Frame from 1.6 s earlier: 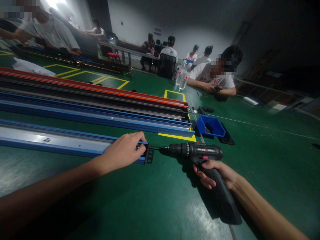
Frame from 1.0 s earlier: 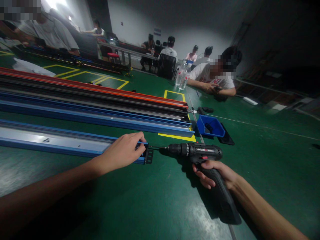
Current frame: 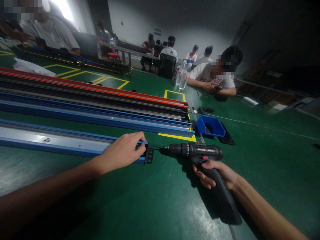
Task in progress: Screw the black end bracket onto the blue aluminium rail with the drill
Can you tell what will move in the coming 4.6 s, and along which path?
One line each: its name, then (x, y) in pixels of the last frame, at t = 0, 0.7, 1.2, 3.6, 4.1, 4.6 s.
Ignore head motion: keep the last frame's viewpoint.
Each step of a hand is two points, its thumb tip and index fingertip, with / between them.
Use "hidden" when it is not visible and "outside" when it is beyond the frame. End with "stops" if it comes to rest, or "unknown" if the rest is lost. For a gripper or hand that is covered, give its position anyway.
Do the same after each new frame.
black cordless drill: (202, 157) (203, 157) (203, 157) (232, 133) (240, 154) (252, 145)
right hand: (203, 165)/(196, 170) (202, 165)/(197, 171) (202, 165)/(198, 171) (211, 167)/(195, 162) (209, 166)/(196, 163) (209, 168)/(192, 164)

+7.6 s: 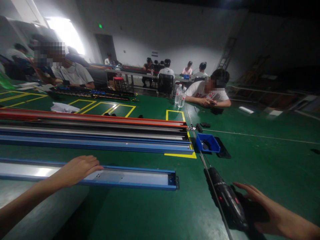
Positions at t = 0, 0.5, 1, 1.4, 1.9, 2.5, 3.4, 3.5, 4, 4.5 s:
blue aluminium rail with black end bracket: (103, 176) (110, 179) (115, 182) (119, 183) stops
left hand: (100, 166)/(100, 169) (110, 169)/(108, 172) (116, 173)/(116, 174) (122, 173)/(119, 174) (123, 173)/(120, 175) (112, 147)/(111, 145) (104, 146)/(102, 144) (104, 146)/(103, 144) (102, 146)/(101, 145) (102, 146)/(99, 146)
right hand: (257, 212)/(239, 184) (207, 177)/(201, 172) (190, 181)/(189, 178) (193, 181)/(192, 179) (192, 181)/(192, 179) (189, 147)/(187, 147) (186, 142)/(184, 143) (186, 143)/(184, 143) (186, 144)/(185, 143) (186, 146)/(185, 145)

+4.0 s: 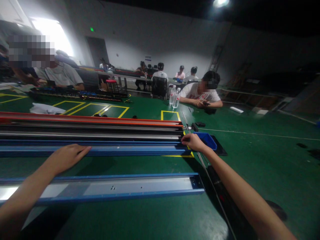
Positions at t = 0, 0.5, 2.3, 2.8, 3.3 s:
plain blue aluminium rail: (98, 149) (99, 151) (96, 158) (98, 160) (97, 161)
left hand: (89, 149)/(88, 149) (90, 149)/(86, 149) (84, 155)/(82, 156) unknown
right hand: (182, 143)/(181, 143) (183, 145)/(182, 145) (183, 151)/(183, 149) (185, 153)/(185, 151) (186, 155)/(185, 153)

